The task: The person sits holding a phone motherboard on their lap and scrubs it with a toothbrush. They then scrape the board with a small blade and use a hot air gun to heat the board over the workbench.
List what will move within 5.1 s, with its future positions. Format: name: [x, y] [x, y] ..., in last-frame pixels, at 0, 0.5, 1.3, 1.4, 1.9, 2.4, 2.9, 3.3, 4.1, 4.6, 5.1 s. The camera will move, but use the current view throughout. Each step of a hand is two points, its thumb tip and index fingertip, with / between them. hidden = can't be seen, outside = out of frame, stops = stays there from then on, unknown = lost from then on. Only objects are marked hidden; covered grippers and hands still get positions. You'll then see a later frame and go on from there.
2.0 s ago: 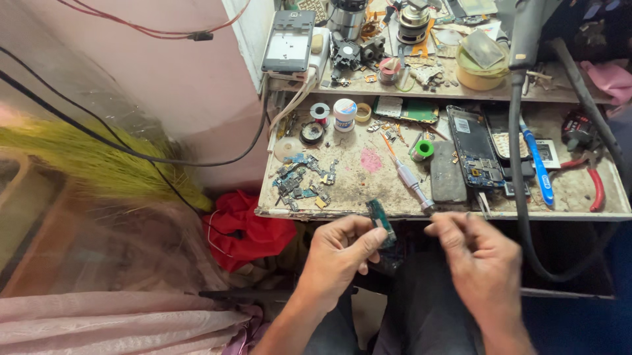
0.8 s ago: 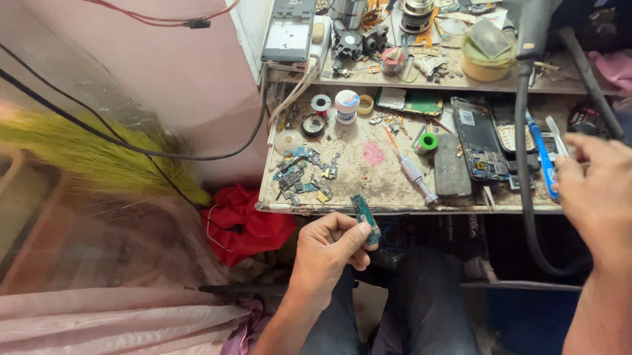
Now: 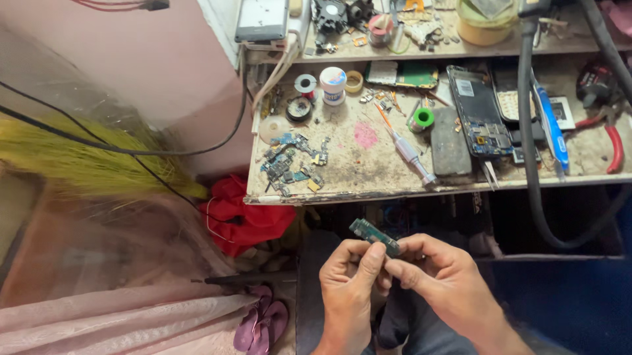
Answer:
small green circuit board: [375, 237] [367, 267] [363, 271] [367, 272] [364, 277] [360, 275] [363, 285] [361, 291] [367, 287] [375, 292] [371, 295]
left hand: [376, 251]/[379, 256] [367, 272]/[367, 262] [364, 277]/[364, 266] [360, 276]/[359, 259] [360, 291]/[356, 273] [363, 295]/[358, 280] [350, 303]/[363, 291] [346, 308]/[366, 297] [371, 301]/[344, 262] [372, 306]/[357, 270] [373, 309]/[331, 255]
right hand: [394, 267]/[386, 248] [393, 274]/[390, 260] [391, 279]/[389, 269] [394, 276]/[395, 268] [390, 277]/[388, 269] [389, 279]/[385, 270] [390, 286]/[382, 275] [387, 288]/[383, 282] [382, 292]/[374, 263] [381, 297]/[371, 281] [387, 296]/[374, 278]

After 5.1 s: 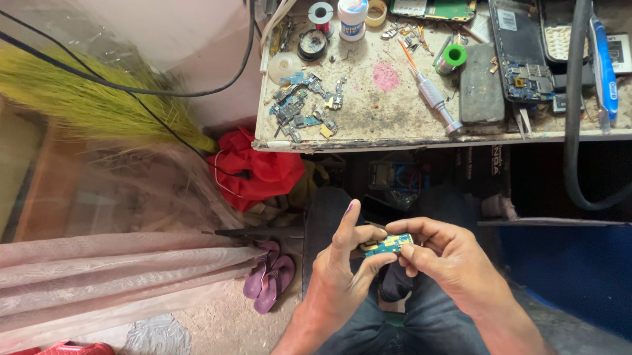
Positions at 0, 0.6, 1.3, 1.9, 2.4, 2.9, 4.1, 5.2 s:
left hand: [390, 259]/[353, 202] [390, 261]/[387, 228] [392, 262]/[390, 228] [395, 258]/[379, 219] [396, 260]/[363, 213] [393, 258]/[387, 226] [391, 257]/[361, 216] [381, 252]/[384, 244]

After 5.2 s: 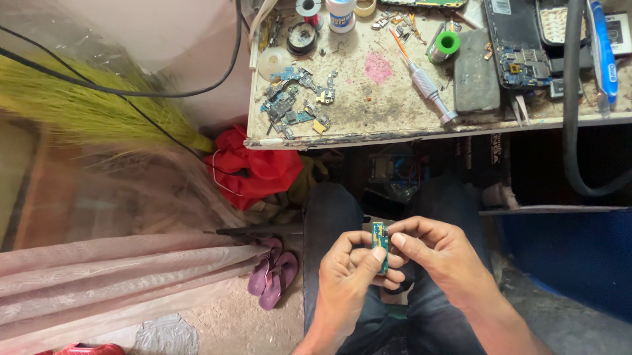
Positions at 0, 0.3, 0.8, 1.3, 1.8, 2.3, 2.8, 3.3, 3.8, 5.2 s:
left hand: [378, 250]/[381, 241] [378, 248]/[382, 240] [385, 251]/[383, 241] [389, 256]/[383, 243] [388, 256]/[383, 244] [385, 253]/[381, 243] [376, 244]/[378, 239] [384, 247]/[381, 240] [382, 248]/[379, 240] [377, 248]/[376, 238]
right hand: [401, 239]/[390, 232] [400, 243]/[389, 236] [398, 243]/[390, 240] [394, 246]/[392, 246] [394, 247]/[388, 246] [393, 245]/[386, 245] [392, 241]/[385, 243] [390, 239]/[387, 243] [392, 241]/[385, 241] [391, 241]/[382, 240]

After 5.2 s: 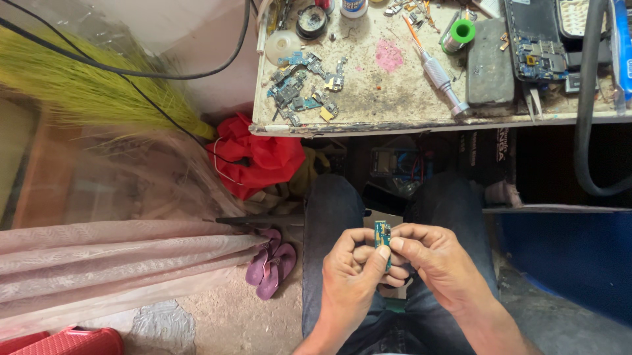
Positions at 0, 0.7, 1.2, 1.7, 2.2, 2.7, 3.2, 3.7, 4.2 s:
small green circuit board: [382, 244] [388, 246] [386, 242] [384, 246] [384, 247] [401, 238] [396, 246] [396, 244] [384, 235]
right hand: [399, 242]/[389, 240] [395, 248]/[388, 249] [396, 247]/[390, 248] [400, 245]/[392, 247] [398, 246]/[391, 247] [404, 244]/[387, 232] [417, 252]/[394, 240] [414, 250]/[394, 239] [401, 242]/[390, 236]

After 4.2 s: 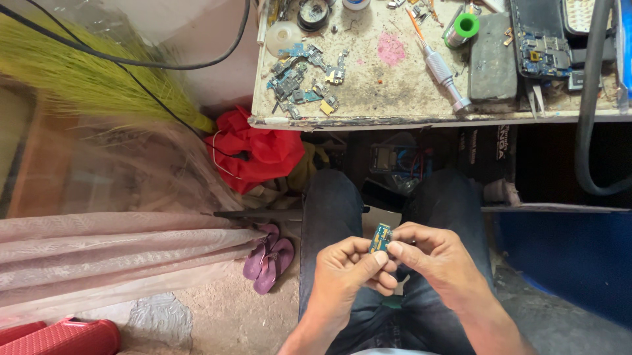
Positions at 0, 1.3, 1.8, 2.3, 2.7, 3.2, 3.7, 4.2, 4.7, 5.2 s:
small green circuit board: [379, 242] [382, 240] [379, 236] [385, 233] [376, 238] [380, 241] [389, 233] [378, 232] [382, 242] [382, 240]
left hand: [379, 254]/[385, 252] [382, 251]/[386, 250] [385, 248]/[393, 244] [386, 247]/[384, 232] [371, 238]/[372, 231] [372, 243]/[374, 232] [383, 256]/[380, 238] [376, 241]/[371, 232] [371, 244]/[376, 225] [368, 244]/[374, 231]
right hand: [397, 249]/[385, 243] [398, 243]/[388, 240] [394, 242]/[389, 236] [395, 235]/[393, 230] [386, 244]/[391, 231] [392, 241]/[392, 235] [396, 238]/[401, 233] [390, 247]/[389, 234] [392, 250]/[383, 238] [396, 248]/[385, 239]

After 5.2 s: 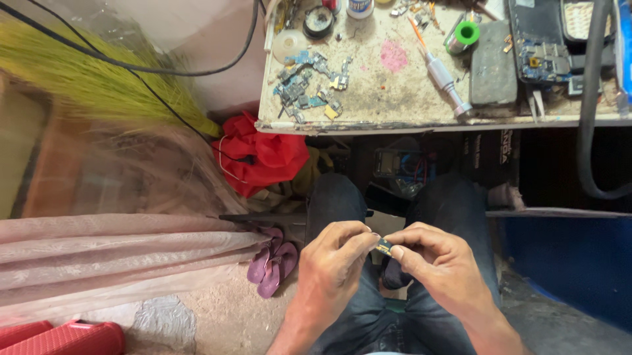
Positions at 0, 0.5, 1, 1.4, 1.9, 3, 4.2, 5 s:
small green circuit board: [382, 246] [383, 186] [387, 134] [389, 129] hidden [384, 119] [383, 122] [382, 124]
metal tweezers: [536, 105] [536, 105] [539, 105] [558, 144] [514, 106] [464, 118] [461, 110] [452, 111]
left hand: [368, 249]/[373, 237] [376, 174]/[377, 157] [387, 131]/[373, 103] [388, 133]/[385, 112] [382, 127]/[385, 106] [374, 120]/[383, 109] [367, 127]/[380, 110] [367, 126]/[379, 112]
right hand: [396, 253]/[386, 244] [416, 199]/[414, 181] [537, 115]/[555, 99] [589, 175]/[584, 147] [474, 138]/[459, 123] [421, 128]/[423, 116] [417, 119]/[418, 115] [409, 123]/[411, 119]

